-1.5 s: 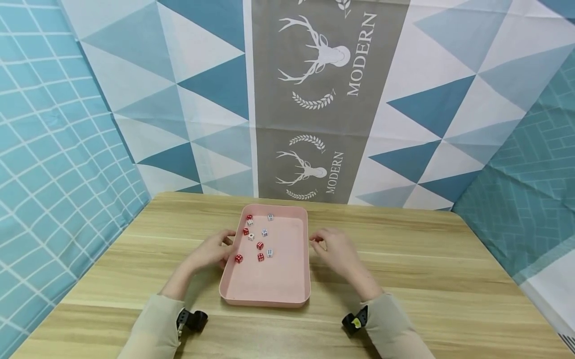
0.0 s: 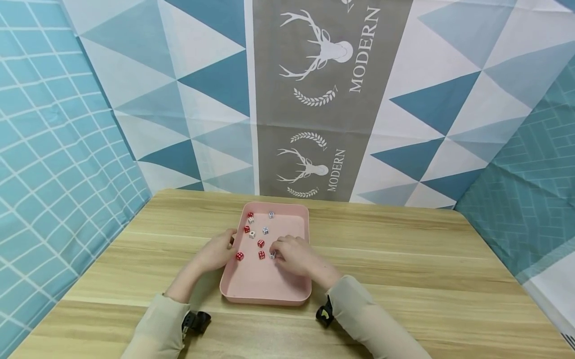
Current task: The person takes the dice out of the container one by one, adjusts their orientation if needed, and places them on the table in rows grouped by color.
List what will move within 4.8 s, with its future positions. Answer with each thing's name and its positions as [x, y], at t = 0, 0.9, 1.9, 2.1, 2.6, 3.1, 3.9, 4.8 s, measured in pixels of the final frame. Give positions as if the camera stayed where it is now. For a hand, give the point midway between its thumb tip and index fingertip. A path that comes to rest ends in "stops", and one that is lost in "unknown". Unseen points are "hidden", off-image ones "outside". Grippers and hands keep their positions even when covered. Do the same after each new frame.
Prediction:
white die: [274, 255] hidden [324, 225] [329, 225] [338, 226] stops
right hand: [267, 259] [282, 248] [317, 226] [323, 225] [334, 225] [335, 229] [332, 227] [294, 233]

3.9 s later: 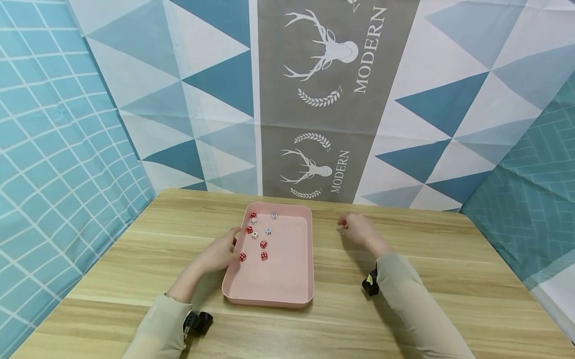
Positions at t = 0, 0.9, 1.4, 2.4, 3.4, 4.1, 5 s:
red die: [264, 256] [264, 256] [264, 256] [264, 256] [271, 259] [288, 245] [322, 230]
right hand: [335, 228] [297, 234] [275, 246] [257, 257] [263, 263] [278, 249] [314, 233]

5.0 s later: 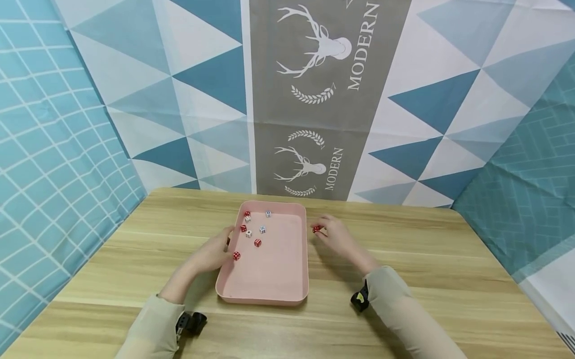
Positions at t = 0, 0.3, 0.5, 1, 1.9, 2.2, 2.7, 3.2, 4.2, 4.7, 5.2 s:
red die: [316, 228] [328, 228] [338, 225] [349, 226] stops
red die: [258, 242] [258, 242] [258, 242] [258, 242] [258, 242] [258, 242] [258, 242] [258, 242] [264, 248] [267, 250] [275, 247]
right hand: [308, 231] [321, 231] [330, 228] [342, 229] [345, 228] [335, 224] [308, 219] [276, 233] [254, 251] [259, 254] [267, 253]

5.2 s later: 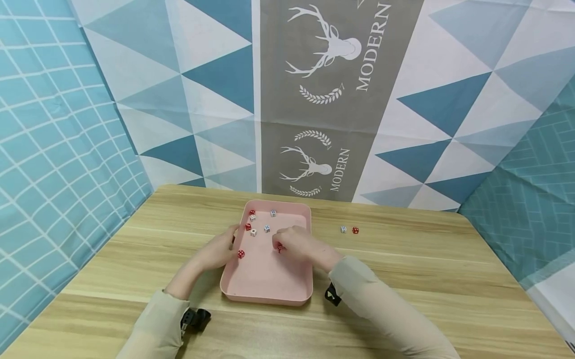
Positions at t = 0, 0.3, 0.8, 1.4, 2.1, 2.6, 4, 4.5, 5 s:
red die: [279, 246] [291, 237] [307, 236] [330, 233] [349, 231] [358, 233] [357, 237] stops
right hand: [272, 252] [282, 243] [299, 240] [324, 233] [343, 231] [352, 234] [354, 240] [353, 234] [326, 229]

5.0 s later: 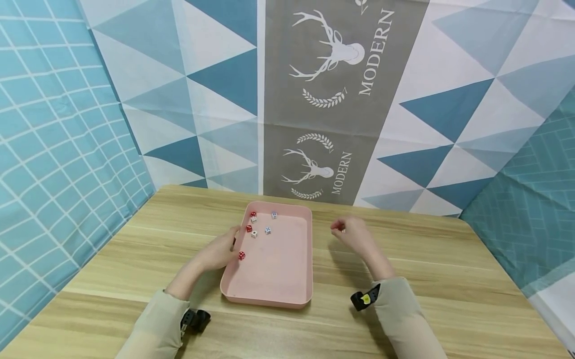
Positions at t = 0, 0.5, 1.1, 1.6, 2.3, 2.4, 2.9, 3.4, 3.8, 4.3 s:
red die: [242, 255] [242, 255] [242, 255] [242, 255] [241, 258] [241, 259] [249, 253] [262, 239] [274, 237] [289, 234]
right hand: [327, 231] [292, 230] [258, 227] [240, 247] [234, 260] [234, 262] [245, 257] [257, 245] [268, 239] [283, 237]

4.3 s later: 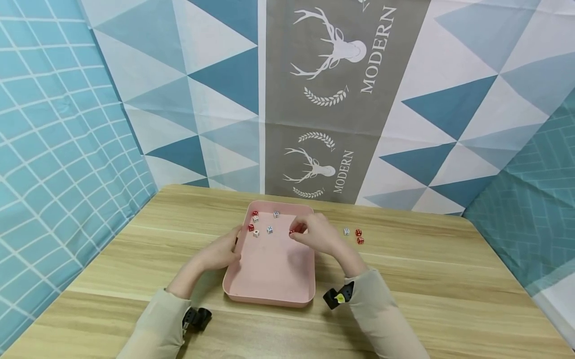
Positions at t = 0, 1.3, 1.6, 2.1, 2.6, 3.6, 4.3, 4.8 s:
red die: [291, 233] [349, 232] [358, 234] [362, 241] [363, 245] stops
right hand: [285, 236] [344, 236] [354, 235] [363, 244] [360, 250] [361, 240] [318, 216] [291, 210]

